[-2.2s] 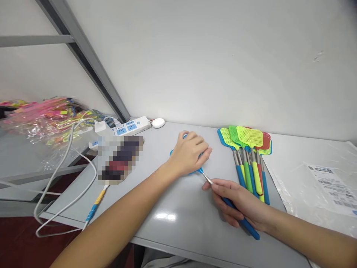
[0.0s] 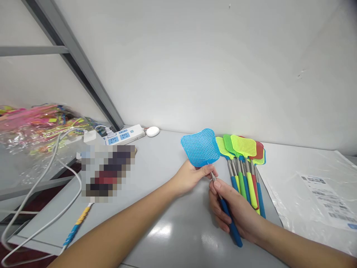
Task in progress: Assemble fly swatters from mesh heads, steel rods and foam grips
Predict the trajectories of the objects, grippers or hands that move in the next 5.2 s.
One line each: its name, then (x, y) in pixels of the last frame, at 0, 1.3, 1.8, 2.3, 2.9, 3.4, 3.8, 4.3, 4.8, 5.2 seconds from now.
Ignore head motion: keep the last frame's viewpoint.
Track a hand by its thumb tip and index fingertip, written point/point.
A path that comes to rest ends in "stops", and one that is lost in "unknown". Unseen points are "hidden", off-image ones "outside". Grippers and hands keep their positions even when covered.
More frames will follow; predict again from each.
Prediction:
blue telescopic fly swatter: (214, 179) (220, 192) (215, 187) (203, 177) (209, 175) (198, 171) (195, 173) (199, 160) (179, 142) (155, 131)
left hand: (216, 166)/(216, 175) (223, 172)/(222, 179) (213, 162)/(218, 176) (190, 139)/(194, 157) (221, 175)/(225, 195) (194, 148)/(189, 171) (186, 144)/(190, 168) (221, 177)/(205, 193) (204, 160)/(192, 180) (174, 138)/(175, 163)
right hand: (215, 181)/(216, 196) (218, 184)/(216, 201) (215, 189)/(216, 210) (211, 192)/(216, 213) (217, 190)/(218, 213) (213, 195)/(219, 217) (212, 199)/(220, 225) (219, 192)/(224, 216) (217, 200)/(225, 224) (215, 207)/(225, 230)

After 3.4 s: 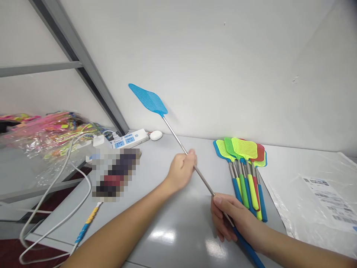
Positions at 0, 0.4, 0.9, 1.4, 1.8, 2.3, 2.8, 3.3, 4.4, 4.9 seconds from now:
blue telescopic fly swatter: (199, 172) (196, 173) (200, 162) (180, 145) (159, 135) (193, 129) (159, 118) (104, 81) (135, 140) (140, 161)
left hand: (195, 150)/(191, 172) (187, 146)/(191, 169) (221, 177)/(206, 193) (204, 161)/(193, 180) (176, 141)/(177, 164) (206, 129)/(212, 152) (193, 147)/(208, 172) unknown
right hand: (214, 194)/(220, 216) (212, 199)/(221, 224) (219, 192)/(224, 215) (218, 200)/(225, 222) (215, 205)/(225, 228) (227, 187)/(230, 213) (230, 204)/(244, 232) (254, 205)/(277, 229) (265, 189)/(260, 186) (256, 197)/(255, 197)

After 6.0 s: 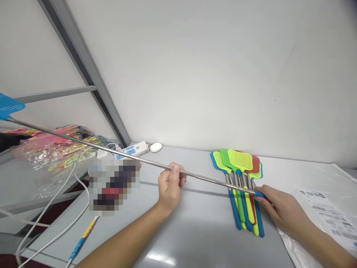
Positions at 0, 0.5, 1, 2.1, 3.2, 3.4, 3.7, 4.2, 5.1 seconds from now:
blue telescopic fly swatter: (128, 156) (138, 158) (149, 190) (160, 173) (204, 182) (212, 185) (221, 178) (225, 178) (220, 176)
left hand: (174, 167)/(183, 180) (175, 162)/(175, 182) (217, 198)/(206, 211) (171, 165)/(178, 183) (181, 167)/(198, 178) (192, 176)/(209, 180) (173, 172)/(184, 170) (189, 167)/(190, 179) (190, 165)/(191, 185)
right hand: (257, 198)/(253, 194) (261, 197)/(257, 197) (258, 205)/(255, 205) (267, 194)/(265, 195) (262, 197)/(262, 199) (262, 197)/(262, 200) (267, 195)/(267, 194) (269, 195)/(268, 195) (267, 194)/(268, 198)

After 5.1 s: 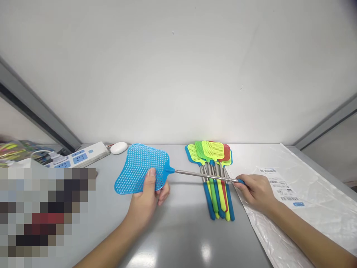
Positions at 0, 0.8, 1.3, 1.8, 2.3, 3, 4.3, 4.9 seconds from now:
blue telescopic fly swatter: (192, 173) (183, 181) (173, 180) (171, 233) (183, 222) (203, 179) (217, 172) (217, 174)
left hand: (155, 169)/(158, 193) (141, 166)/(157, 168) (124, 154)/(136, 149) (127, 184)/(147, 168) (162, 165)/(184, 158) (203, 156)/(204, 170) (212, 161)/(216, 163) (211, 161)/(216, 161)
right hand: (235, 182)/(237, 185) (230, 199)/(223, 193) (223, 207)/(212, 198) outside/(207, 259) (208, 242)/(190, 264) (198, 210)/(203, 186) (216, 203)/(218, 201) (212, 205)/(215, 198)

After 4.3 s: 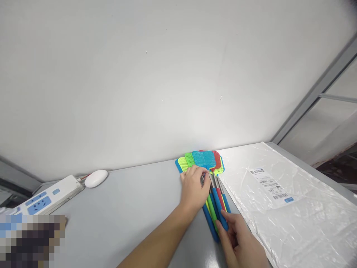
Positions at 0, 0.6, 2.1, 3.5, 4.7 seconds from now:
blue telescopic fly swatter: (213, 186) (215, 189) (196, 200) (137, 184) (143, 178)
bunch of multicolored fly swatters: (210, 184) (209, 186) (189, 194) (143, 186) (141, 188)
left hand: (206, 174)/(210, 176) (205, 175)/(210, 174) (214, 204)/(206, 198) (170, 186)/(160, 174) (173, 185)/(167, 170)
right hand: (219, 224)/(219, 219) (215, 227)/(216, 216) (207, 229)/(206, 207) (179, 182)/(177, 165) (188, 177)/(190, 162)

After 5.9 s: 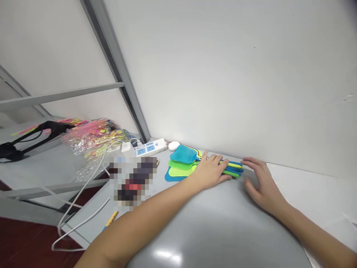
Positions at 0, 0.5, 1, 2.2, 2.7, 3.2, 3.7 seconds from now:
blue telescopic fly swatter: (205, 159) (205, 159) (205, 159) (205, 159) (205, 163) (212, 164) (210, 163)
left hand: (232, 181)/(228, 163) (239, 192)/(234, 189) (228, 198)/(223, 200) (230, 195)/(231, 187) (232, 197)/(232, 188) (232, 196)/(232, 187) (228, 186)/(231, 178)
right hand: (244, 177)/(240, 163) (241, 190)/(243, 196) (238, 187)/(235, 189) (240, 175)/(237, 171) (242, 174)/(235, 170) (250, 170)/(244, 166) (243, 177)/(240, 172)

